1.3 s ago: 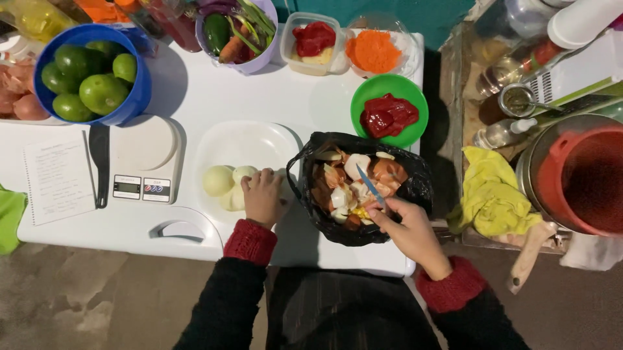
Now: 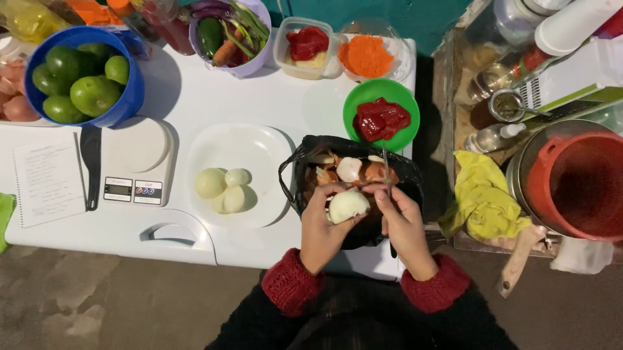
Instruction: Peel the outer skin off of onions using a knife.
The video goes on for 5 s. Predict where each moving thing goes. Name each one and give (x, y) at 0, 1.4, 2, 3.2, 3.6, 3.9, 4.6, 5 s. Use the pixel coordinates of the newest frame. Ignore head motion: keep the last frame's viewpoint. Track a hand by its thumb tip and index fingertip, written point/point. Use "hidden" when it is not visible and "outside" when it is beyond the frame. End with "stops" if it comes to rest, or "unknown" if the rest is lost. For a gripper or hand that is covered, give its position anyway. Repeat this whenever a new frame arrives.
small kitchen knife: (387, 187) (376, 194) (366, 194) (369, 227) (355, 226) (355, 226) (365, 214) (363, 210)
peeled white onion piece: (348, 206) (340, 200) (353, 214) (334, 193) (333, 195) stops
left hand: (363, 214)/(347, 191) (365, 217)/(335, 182) (334, 187)/(361, 188) (315, 184)/(336, 178) (305, 182)/(343, 182) (304, 184)/(340, 181) (308, 190)/(330, 184) (305, 191)/(334, 187)
right hand: (380, 191)/(367, 190) (376, 197)/(366, 193) (359, 229)/(357, 205) (377, 230)/(374, 246) (364, 230)/(356, 245) (363, 230)/(355, 246) (368, 218)/(369, 213) (366, 217)/(370, 211)

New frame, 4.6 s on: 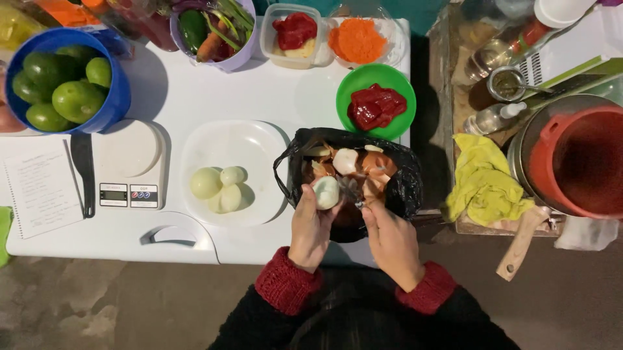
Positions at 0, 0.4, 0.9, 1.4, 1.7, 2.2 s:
small kitchen knife: (361, 206) (360, 202) (366, 199) (369, 183) stops
left hand: (302, 185)/(325, 177) (300, 185)/(329, 179) (352, 215)/(325, 172) (354, 216)/(320, 173) (306, 183)/(327, 175) (310, 193)/(322, 177)
right hand: (365, 210)/(366, 204) (363, 208)/(367, 202) (367, 207)/(368, 200) (372, 189)/(367, 188) (372, 192)/(373, 175) (376, 198)/(373, 175)

